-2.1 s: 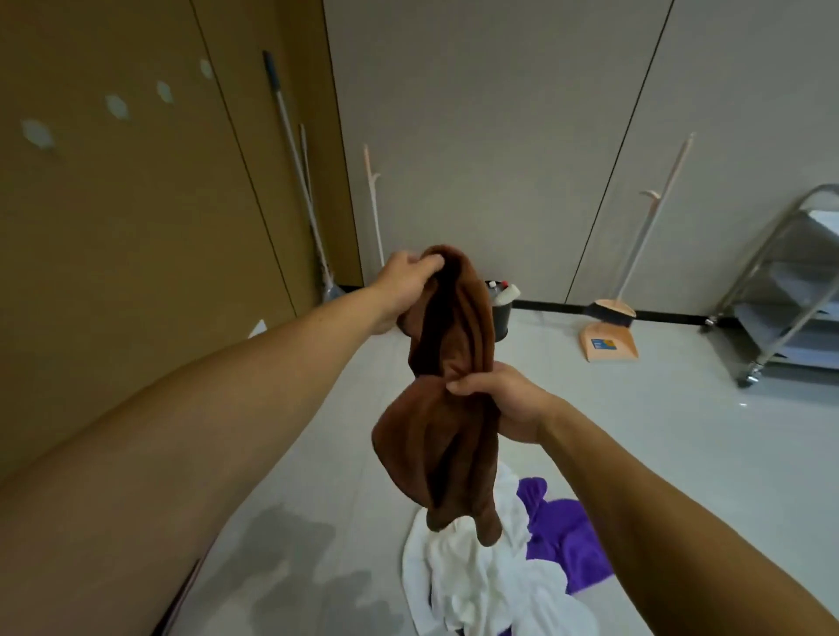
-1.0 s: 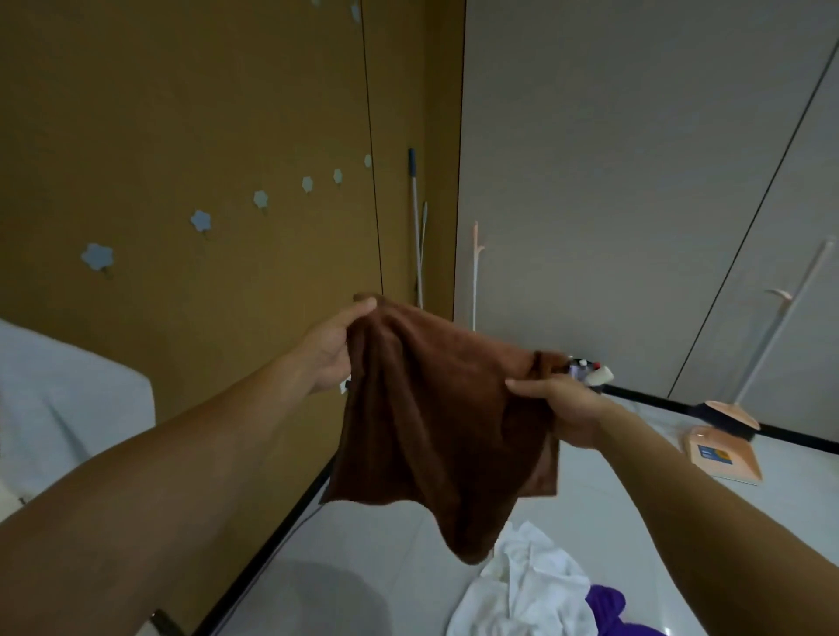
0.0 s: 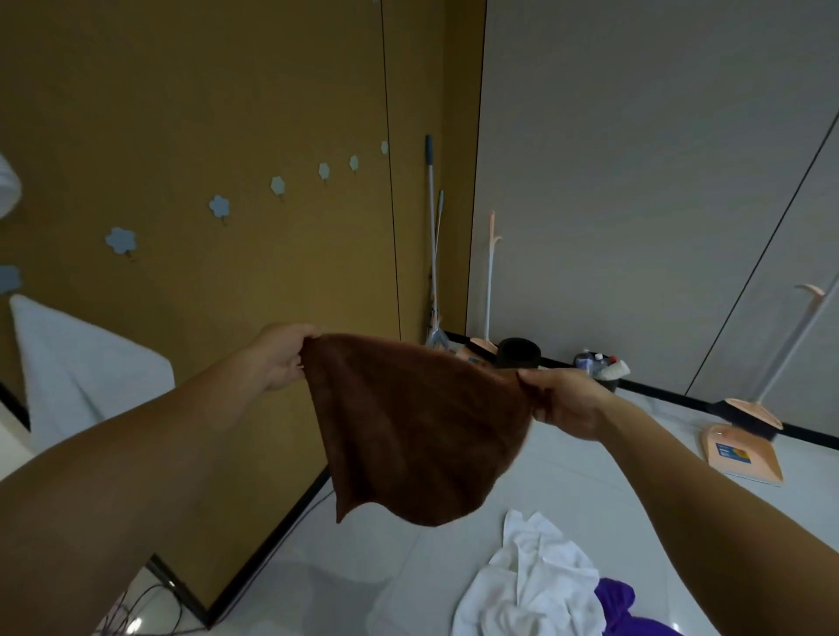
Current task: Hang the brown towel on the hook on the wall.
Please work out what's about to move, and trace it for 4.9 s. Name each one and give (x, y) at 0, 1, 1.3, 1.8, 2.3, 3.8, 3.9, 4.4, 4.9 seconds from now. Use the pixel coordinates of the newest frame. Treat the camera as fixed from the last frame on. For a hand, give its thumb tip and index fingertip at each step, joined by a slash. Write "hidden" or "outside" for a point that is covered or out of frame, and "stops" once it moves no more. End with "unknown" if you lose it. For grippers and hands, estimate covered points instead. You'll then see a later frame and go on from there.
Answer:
brown towel: (413, 422) (380, 419) (334, 393) (239, 327) (194, 352) (185, 315) (183, 317) (189, 322) (175, 320)
left hand: (322, 335)/(328, 336) (280, 370)/(288, 353) (252, 339)/(237, 349) (152, 284)/(142, 284) (159, 291)/(151, 296) (133, 275)/(122, 265) (138, 278)/(125, 264) (161, 312)/(160, 299) (171, 322)/(149, 318)
right hand: (520, 375)/(510, 377) (446, 367)/(457, 357) (391, 321)/(400, 327) (295, 257)/(288, 250) (195, 283)/(211, 273) (157, 267)/(139, 258) (163, 273)/(139, 258) (186, 298)/(160, 287) (195, 321)/(181, 311)

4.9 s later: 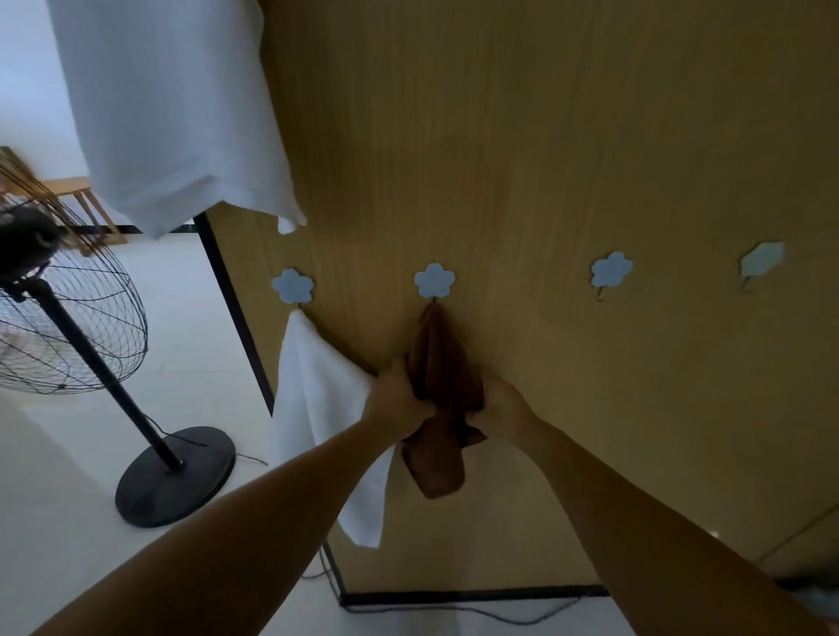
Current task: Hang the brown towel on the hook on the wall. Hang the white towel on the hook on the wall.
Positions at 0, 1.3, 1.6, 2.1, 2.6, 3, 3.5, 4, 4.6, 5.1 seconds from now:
left hand: (431, 404)/(417, 378) outside/(448, 614) outside outside outside outside outside unknown
right hand: (462, 413)/(461, 382) outside outside unknown

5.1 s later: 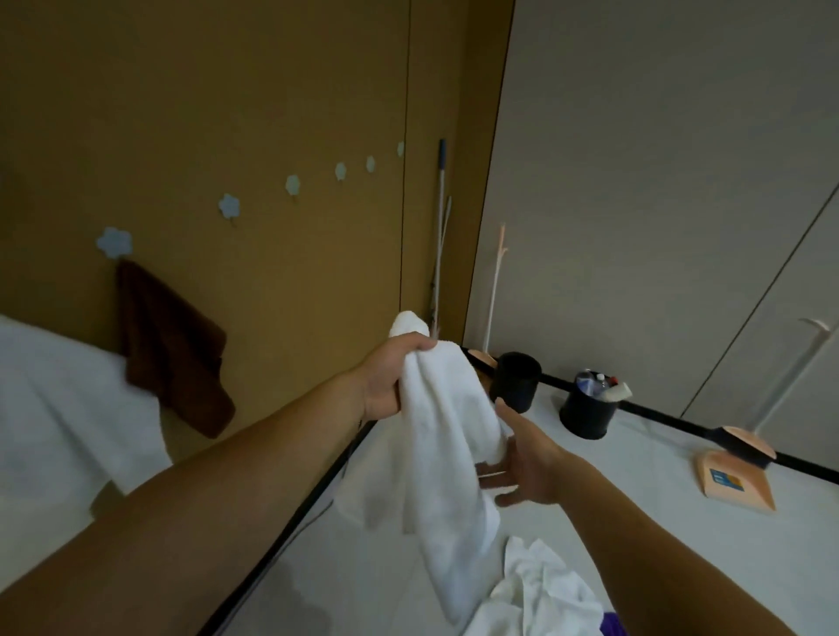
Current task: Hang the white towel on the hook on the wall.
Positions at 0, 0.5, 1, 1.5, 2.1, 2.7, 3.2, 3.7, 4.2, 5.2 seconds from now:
white towel: (433, 452) (380, 416) (367, 398) (373, 395) (373, 402) (362, 380) (369, 384) (325, 355) (243, 289) (46, 23)
left hand: (438, 345)/(445, 358) (306, 338)/(303, 347) (279, 321)/(280, 333) (271, 320)/(269, 327) (250, 331)/(242, 326) (237, 336)/(225, 314) (228, 341)/(218, 338) (164, 270)/(172, 267) (196, 204)/(178, 201) outside
right hand: (494, 403)/(484, 441) (464, 342)/(468, 358) (471, 290)/(465, 300) (465, 324)/(474, 330) (468, 323)/(473, 331) (448, 298)/(450, 292) (433, 294)/(443, 298) (379, 249)/(370, 247) (265, 170)/(264, 172) outside

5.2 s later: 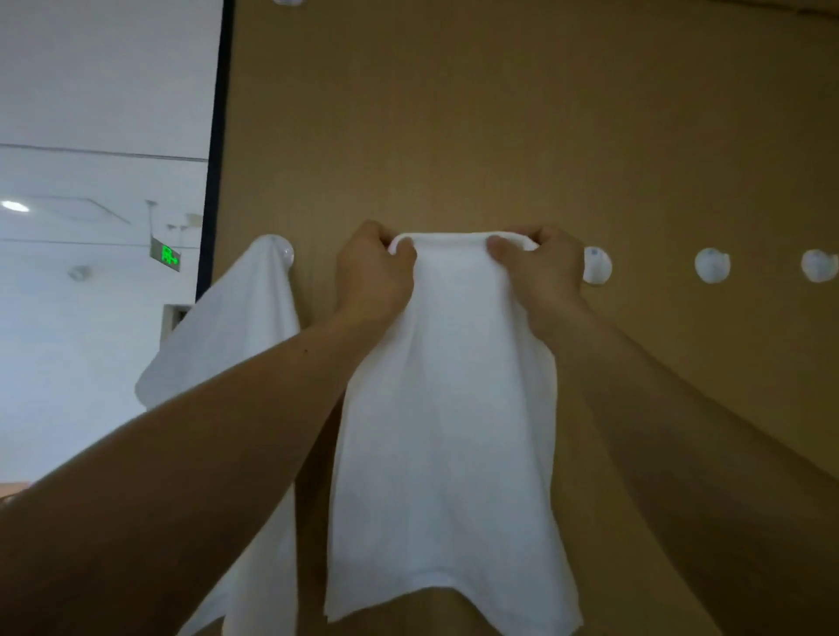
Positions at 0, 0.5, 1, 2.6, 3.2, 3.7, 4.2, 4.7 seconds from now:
white towel: (448, 426) (439, 426) (442, 431) (471, 418) (471, 418) hidden hidden hidden
left hand: (401, 234)/(398, 242) (400, 279)/(389, 282) (428, 273)/(424, 293) outside unknown
right hand: (489, 238)/(500, 236) (463, 266)/(479, 269) (454, 276)/(442, 269) outside unknown

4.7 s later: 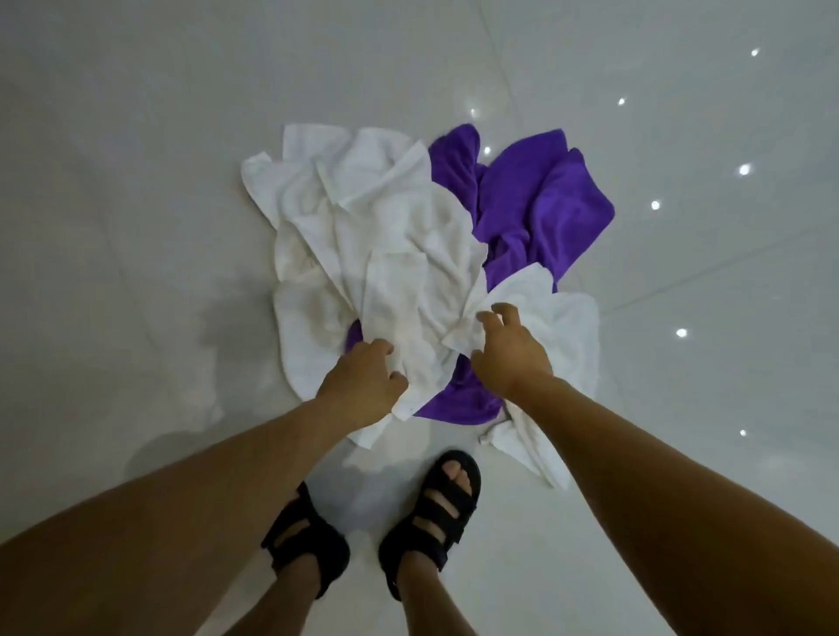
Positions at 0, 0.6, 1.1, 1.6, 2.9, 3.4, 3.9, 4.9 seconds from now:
white towel: (557, 341) (534, 396) hidden hidden hidden hidden hidden hidden
left hand: (399, 369)/(386, 346) (442, 388)/(406, 309) unknown
right hand: (479, 352)/(482, 317) (480, 299)/(475, 290) unknown

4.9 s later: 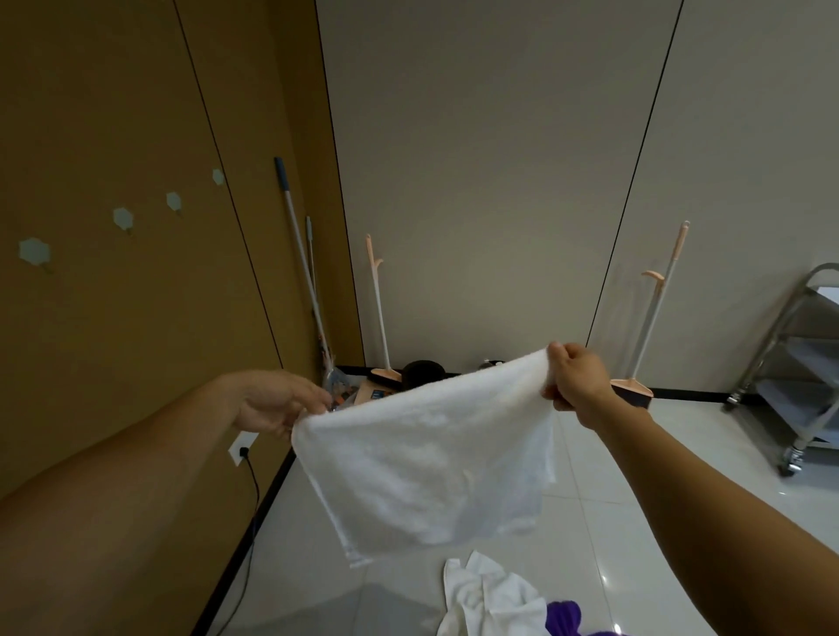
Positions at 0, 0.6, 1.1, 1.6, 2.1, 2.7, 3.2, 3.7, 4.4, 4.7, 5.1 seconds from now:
white towel: (433, 462) (423, 465) (414, 435) (361, 454) (230, 435) (52, 359) outside outside outside outside outside
left hand: (328, 417)/(335, 412) (326, 392)/(329, 403) (306, 368)/(309, 354) (250, 445)/(263, 409) (84, 383)/(77, 402) outside outside outside outside outside outside
right hand: (557, 345)/(547, 363) (546, 367)/(544, 378) (507, 349)/(511, 337) (425, 361)/(429, 337) (289, 315)/(306, 313) (82, 248)/(87, 266) outside outside outside outside outside

